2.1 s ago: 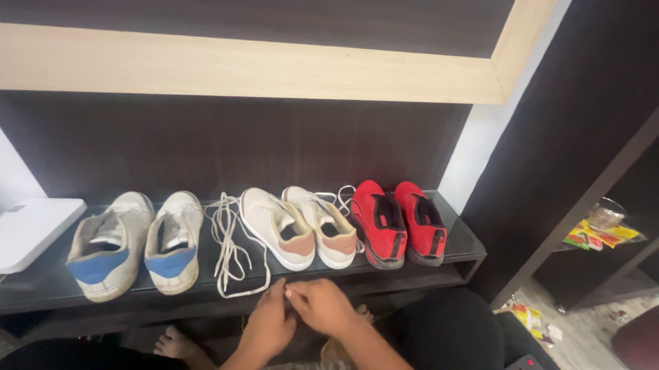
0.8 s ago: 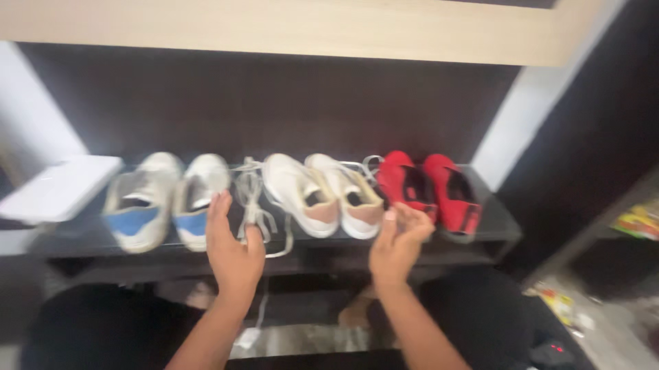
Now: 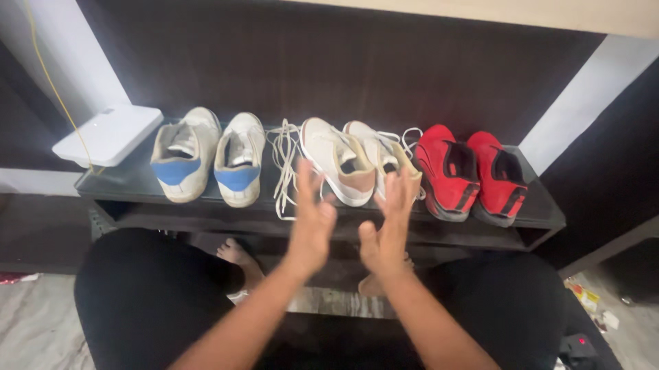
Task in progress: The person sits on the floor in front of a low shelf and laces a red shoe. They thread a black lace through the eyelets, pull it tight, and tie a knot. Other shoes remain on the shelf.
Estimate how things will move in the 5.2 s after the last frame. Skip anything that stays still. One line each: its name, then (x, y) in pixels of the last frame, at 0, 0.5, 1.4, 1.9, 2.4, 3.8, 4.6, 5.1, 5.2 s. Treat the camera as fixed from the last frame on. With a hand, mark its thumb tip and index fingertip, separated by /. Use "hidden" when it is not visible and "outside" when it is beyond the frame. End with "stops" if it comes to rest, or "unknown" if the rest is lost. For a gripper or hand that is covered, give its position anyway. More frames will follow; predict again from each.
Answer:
red shoe with black lining: (446, 173) (446, 173) (446, 173) (446, 173) (446, 173) (463, 152) (424, 155) (395, 165) (394, 175)
white sneaker with tan heel: (338, 161) (338, 161) (337, 159) (300, 151) stops
white sneaker with tan heel: (381, 158) (381, 158) (381, 163) (344, 157) (342, 162) stops
left hand: (328, 205)/(306, 163) (248, 171)/(281, 177) (353, 194)/(345, 167) (303, 187)/(295, 168) (306, 192)/(303, 167) (344, 212)/(343, 207) (354, 220)/(354, 213) (361, 239)/(366, 195) (361, 241)/(364, 196)
right hand: (363, 224)/(396, 173) (498, 182)/(482, 178) (396, 193)/(407, 177) (358, 197)/(363, 168) (478, 179)/(482, 161) (443, 193)/(441, 193) (420, 207)/(413, 205) (381, 200)/(385, 191) (394, 191)/(400, 178)

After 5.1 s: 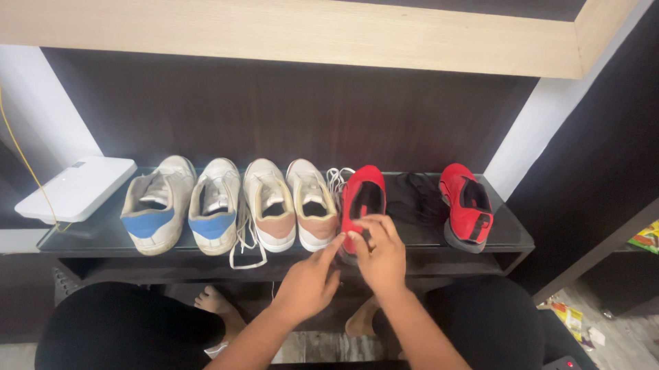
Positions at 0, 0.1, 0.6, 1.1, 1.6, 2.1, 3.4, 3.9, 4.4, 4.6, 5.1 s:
black shoelace: (412, 203) (412, 203) (413, 212) (389, 243) (352, 262) (360, 245) (290, 225) (303, 256) (342, 335) (306, 343) (317, 348)
left hand: (338, 275)/(340, 232) (339, 277)/(338, 232) (341, 275)/(340, 238) (364, 293)/(360, 269) (371, 288)/(371, 275) (333, 262)/(333, 270) (61, 215)/(67, 213) (62, 225)/(46, 226) (223, 252)/(213, 267) (287, 270)/(283, 267) (342, 250)/(331, 239)
right hand: (355, 235)/(358, 226) (366, 226)/(370, 213) (401, 236)/(401, 229) (384, 243)/(378, 248) (350, 249)/(343, 250) (395, 222)/(382, 221) (516, 225)/(504, 219) (570, 262)/(554, 253) (534, 225)/(531, 224) (421, 204)/(422, 207) (373, 246)/(388, 240)

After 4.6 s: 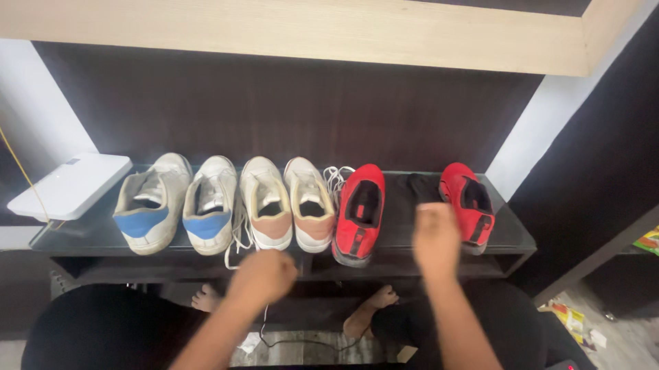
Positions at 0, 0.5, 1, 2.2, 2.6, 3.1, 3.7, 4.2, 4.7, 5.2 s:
red shoe with black lining: (359, 214) (363, 209) (365, 225) (362, 254) (360, 260) (359, 260) (359, 244) stops
black shoelace: (307, 344) (320, 349) (330, 355) (321, 363) (324, 359) (322, 358) (328, 355) (347, 233) stops
left hand: (289, 269)/(286, 267) (345, 250)/(334, 239) (355, 236)/(348, 224) (351, 251)/(351, 237) (351, 234)/(352, 238) (350, 236)/(352, 237) (353, 247)/(350, 240) (349, 245)/(348, 239) (347, 249)/(345, 238) (345, 244)/(345, 236)
right hand: (426, 205)/(428, 207) (377, 246)/(393, 241) (365, 281)/(375, 264) (370, 243)/(375, 241) (368, 243)/(372, 240) (363, 246)/(370, 245) (361, 242)/(365, 241) (359, 243)/(363, 239) stops

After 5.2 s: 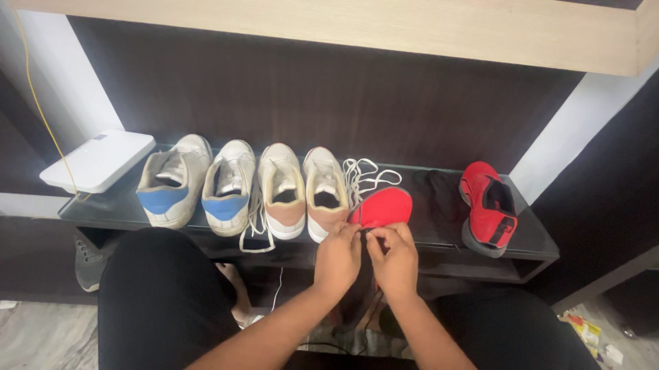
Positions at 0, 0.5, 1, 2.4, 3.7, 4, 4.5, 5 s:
red shoe with black lining: (370, 234) (364, 267) (360, 272) (364, 265) (360, 266) stops
black shoelace: (360, 225) (362, 234) (359, 236) (359, 244) (353, 245) stops
left hand: (357, 235)/(358, 227) (356, 237)/(359, 232) (355, 242)/(361, 241) (353, 251)/(355, 241) (350, 253)/(350, 242) (350, 255)/(352, 246) (346, 244)/(349, 244) (347, 246)/(346, 245)
right hand: (367, 236)/(372, 233) (369, 241)/(373, 237) (367, 244)/(371, 243) (363, 246)/(365, 244) (362, 244)/(361, 241) (361, 245)/(360, 243) (358, 245)/(361, 239) (358, 248)/(357, 238)

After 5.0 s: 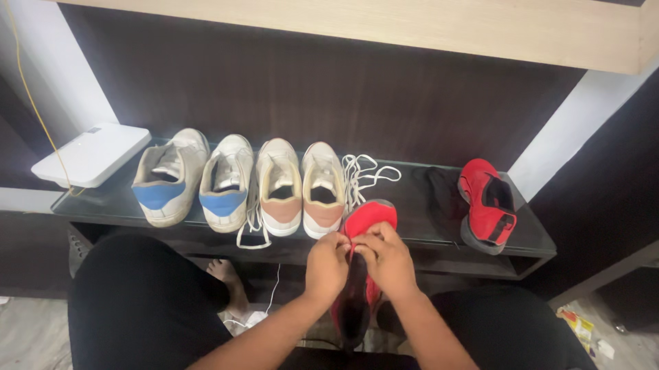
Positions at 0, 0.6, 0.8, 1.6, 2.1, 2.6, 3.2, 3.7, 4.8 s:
black shoelace: (350, 244) (347, 236) (331, 222) (255, 209) (267, 221) (350, 241) (350, 241) (384, 252) (444, 228)
left hand: (346, 245)/(346, 244) (324, 237)/(331, 229) (297, 216)/(301, 212) (124, 184)/(126, 183) (153, 188)/(156, 178) (383, 271)/(363, 242) (370, 282)/(376, 252) (354, 271)/(359, 242) (344, 252)/(348, 232)
right hand: (358, 247)/(357, 237) (364, 264)/(356, 234) (362, 261)/(362, 220) (366, 253)/(366, 220) (370, 256)/(367, 221) (369, 256)/(369, 222) (380, 257)/(370, 225) (402, 233)/(401, 222) (545, 230)/(540, 221)

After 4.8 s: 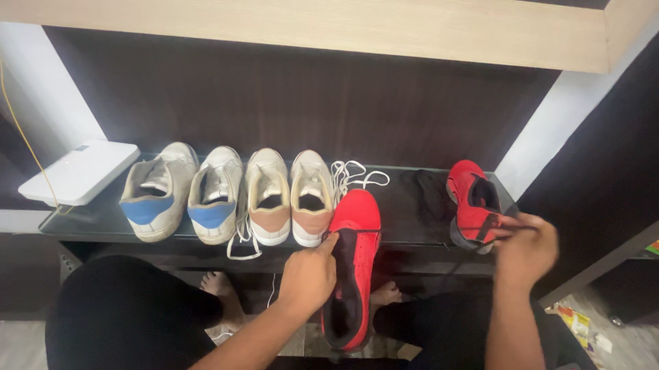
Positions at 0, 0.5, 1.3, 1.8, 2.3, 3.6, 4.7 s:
red shoe with black lining: (352, 266) (349, 266) (357, 251) (357, 271) (357, 244) (361, 261) (366, 262)
black shoelace: (427, 229) (450, 248) (211, 286) (296, 206) (315, 294) (345, 241) (367, 246)
left hand: (329, 257)/(333, 237) (325, 254)/(329, 234) (346, 265)/(346, 247) (347, 270)/(351, 245) (344, 271)/(343, 263) (344, 270)/(347, 268) (364, 249)/(364, 241)
right hand: (523, 226)/(518, 218) outside/(651, 306) (250, 308)/(218, 286) (329, 87)/(322, 64) (341, 265)/(326, 248) (377, 247)/(390, 256) (374, 250)/(377, 238)

